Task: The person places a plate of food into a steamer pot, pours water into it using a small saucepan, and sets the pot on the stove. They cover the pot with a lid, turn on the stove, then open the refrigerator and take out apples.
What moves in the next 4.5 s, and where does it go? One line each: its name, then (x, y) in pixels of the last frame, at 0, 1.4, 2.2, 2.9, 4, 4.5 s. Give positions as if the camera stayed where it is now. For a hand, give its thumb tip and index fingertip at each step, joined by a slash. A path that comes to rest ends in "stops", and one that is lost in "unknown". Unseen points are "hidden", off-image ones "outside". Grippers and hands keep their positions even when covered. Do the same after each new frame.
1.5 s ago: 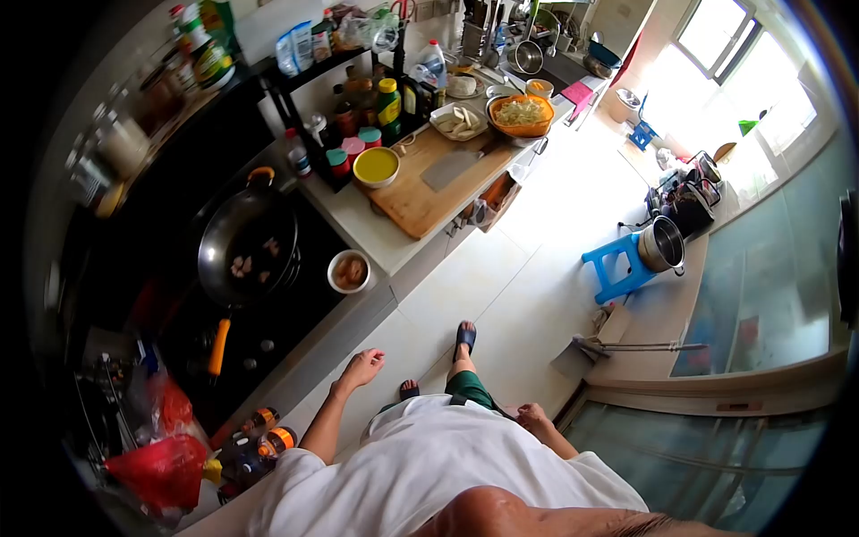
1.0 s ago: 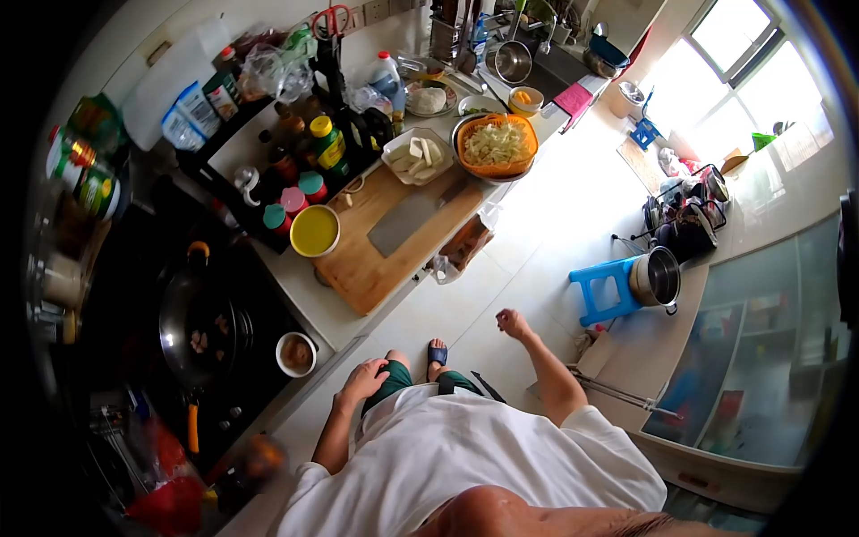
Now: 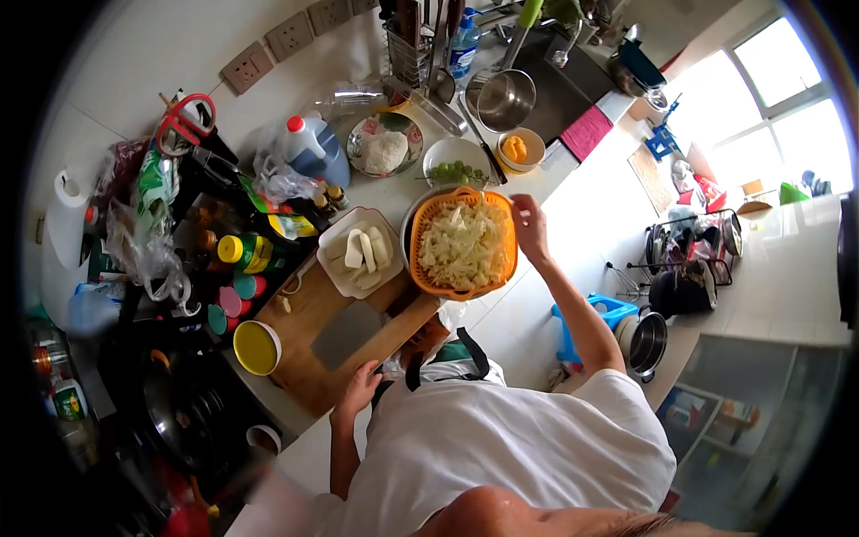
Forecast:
left hand: (379, 376)/(374, 362) (392, 373)/(384, 363) (391, 372)/(383, 363) (391, 372)/(383, 364) (406, 378)/(398, 369) (410, 381)/(401, 373)
right hand: (514, 207)/(513, 201) (413, 149)/(418, 140) (395, 164)/(395, 137) (412, 136)/(414, 131) (400, 167)/(402, 172) (388, 167)/(384, 172)

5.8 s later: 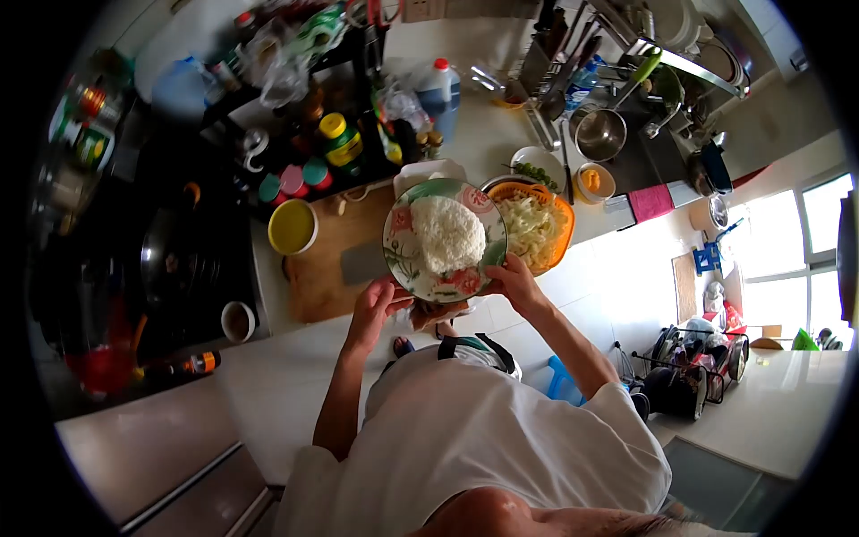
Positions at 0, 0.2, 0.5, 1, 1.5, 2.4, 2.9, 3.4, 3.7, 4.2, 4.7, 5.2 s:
floral plate of rice: (444, 239) (407, 296) (388, 342) (416, 360) (610, 335) (692, 336) (665, 394) (646, 421) (631, 425) (614, 415) stops
left hand: (391, 284)/(403, 274) (368, 332)/(378, 329) (360, 371)/(364, 362) (378, 387)/(381, 372) (563, 351)/(565, 338) (677, 320)/(676, 318) (663, 380)/(661, 379) (639, 403)/(636, 401) (624, 406)/(622, 404) (614, 403)/(611, 399) (606, 398)/(605, 394) (613, 404)/(613, 401)
right hand: (487, 266)/(480, 256) (457, 316)/(450, 303) (437, 362)/(431, 347) (465, 377)/(457, 370) (620, 363)/(613, 359) (684, 363)/(681, 361) (636, 430)/(633, 426) (650, 444)/(644, 434) (640, 442)/(631, 437) (620, 429)/(610, 427) (611, 426)/(603, 425) (615, 426)/(611, 429)

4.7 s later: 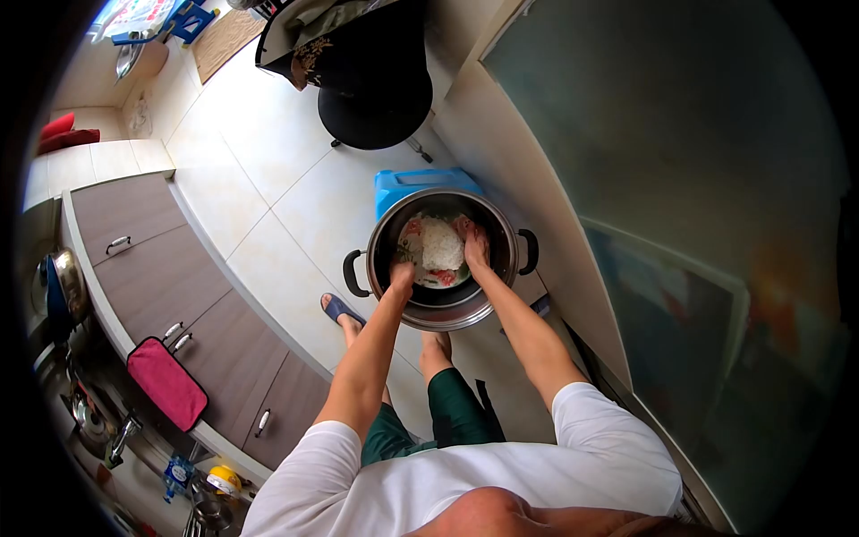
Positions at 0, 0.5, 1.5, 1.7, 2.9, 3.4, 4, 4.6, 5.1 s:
floral plate of rice: (436, 248) (437, 246) (368, 341) (299, 419) (178, 449) (182, 442) stops
steel steamer pot with black handles: (442, 258) (442, 258) (364, 354) (287, 438) (171, 463) (174, 457) stops
small steel saucepan with green handle: (212, 511) (212, 511) (212, 511) (212, 511) (212, 511) (212, 511) (212, 511) (195, 529) (117, 463)
left hand: (410, 263)/(405, 251) (414, 270)/(409, 256) (292, 398)/(291, 394) (255, 490)/(259, 481) (202, 514)/(206, 511) (204, 510)/(207, 507) (217, 516)/(233, 523) (217, 514)/(225, 520) (167, 502)/(167, 504)
right hand: (470, 220)/(471, 220) (463, 247)/(475, 234) (437, 300)/(454, 266) (282, 374)/(284, 333) (125, 430)/(125, 420) (127, 426)/(127, 418) (192, 531)/(184, 530) outside unknown

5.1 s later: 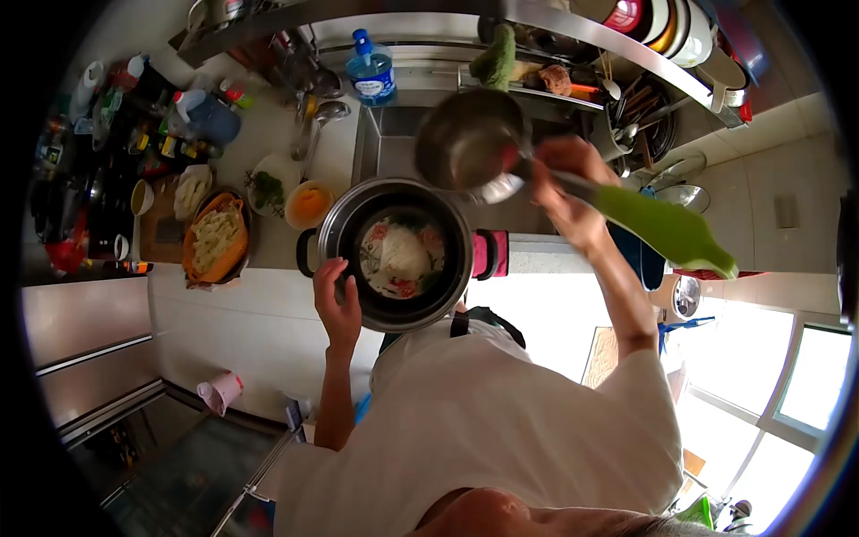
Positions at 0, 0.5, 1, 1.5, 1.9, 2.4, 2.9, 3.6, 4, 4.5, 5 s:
small steel saucepan with green handle: (472, 145) (500, 180) (476, 162) (470, 166) (475, 166) (468, 168) (465, 157) (475, 145) (475, 148) (475, 158) (479, 161)
chrome faucet lever: (463, 77) (453, 87) (443, 98) (447, 83) (441, 90) hidden hidden hidden (467, 92) stops
left hand: (351, 278)/(345, 264) (482, 125)/(488, 116) (467, 99)/(467, 90) (452, 73)/(461, 73) (455, 95)/(452, 91) (445, 159)/(440, 151) (439, 151)/(434, 144) (415, 168)/(415, 165) (362, 255)/(365, 252) (375, 279)/(371, 269) (401, 244)/(399, 230)
right hand: (539, 161)/(548, 149) (550, 182)/(548, 180) (531, 172)/(526, 171) (525, 175)/(518, 174) (528, 178)/(521, 176) (527, 184)/(519, 181) (573, 196)/(543, 200) (545, 221)/(531, 208) (534, 223)/(522, 212) (527, 237)/(517, 225) (526, 244)/(518, 235)

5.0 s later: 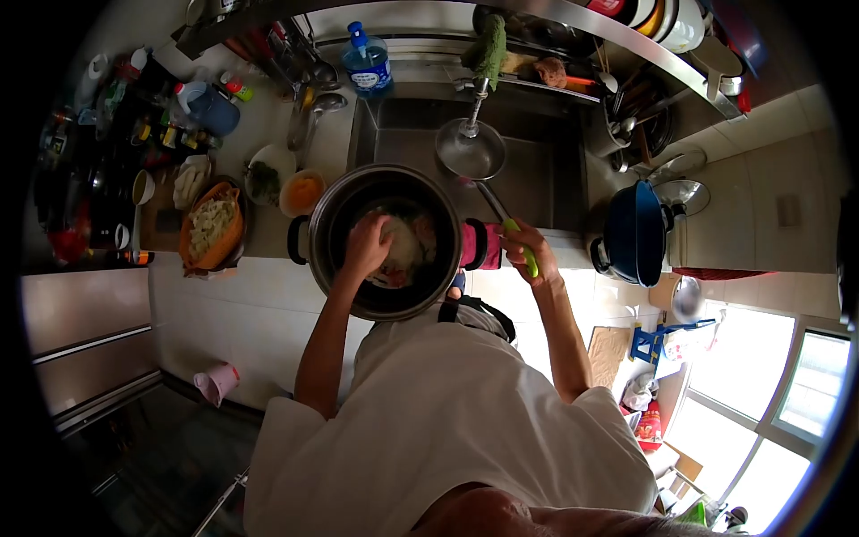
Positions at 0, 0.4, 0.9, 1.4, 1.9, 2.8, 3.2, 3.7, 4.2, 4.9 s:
small steel saucepan with green handle: (471, 150) (477, 155) (475, 157) (479, 159) (481, 161) (485, 143) (483, 145) (494, 157) (528, 178) (390, 234)
chrome faucet lever: (458, 83) (458, 83) (458, 83) (458, 83) (458, 83) (442, 87) (435, 88) (448, 82) (461, 76) (461, 76)
left hand: (390, 232)/(388, 217) (410, 212)/(411, 206) (410, 213)/(415, 206) (409, 215)/(419, 206) (401, 220)/(405, 209) (443, 85)/(443, 85) (453, 73)/(463, 74) (445, 69)/(450, 71) (360, 235)/(362, 223) (362, 220)/(361, 214)
right hand: (515, 232)/(506, 223) (512, 238)/(506, 228) (509, 237)/(501, 228) (512, 238)/(505, 230) (511, 238)/(505, 226) (516, 217)/(511, 214) (518, 218)/(507, 205) (535, 235)/(524, 217) (573, 301)/(565, 265) (509, 368)/(481, 322)

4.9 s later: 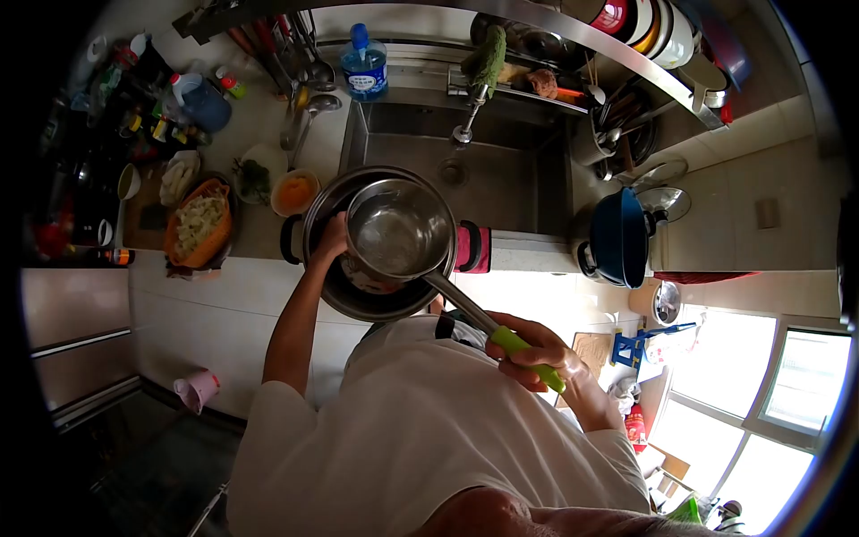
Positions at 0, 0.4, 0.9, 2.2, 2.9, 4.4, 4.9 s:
small steel saucepan with green handle: (399, 228) (392, 222) (413, 215) (429, 208) (438, 205) (461, 204) (466, 203)
left hand: (353, 222)/(351, 216) (325, 206)/(347, 202) (346, 202)/(362, 195) (361, 186)/(373, 186) (366, 183)/(372, 182) (381, 173)/(383, 177) (384, 170)/(387, 176)
right hand: (518, 357)/(486, 316) (495, 329)/(464, 295) (506, 308)/(474, 282) (514, 288)/(494, 271) (522, 283)/(501, 280) (541, 261)/(531, 274) (545, 253)/(540, 268)

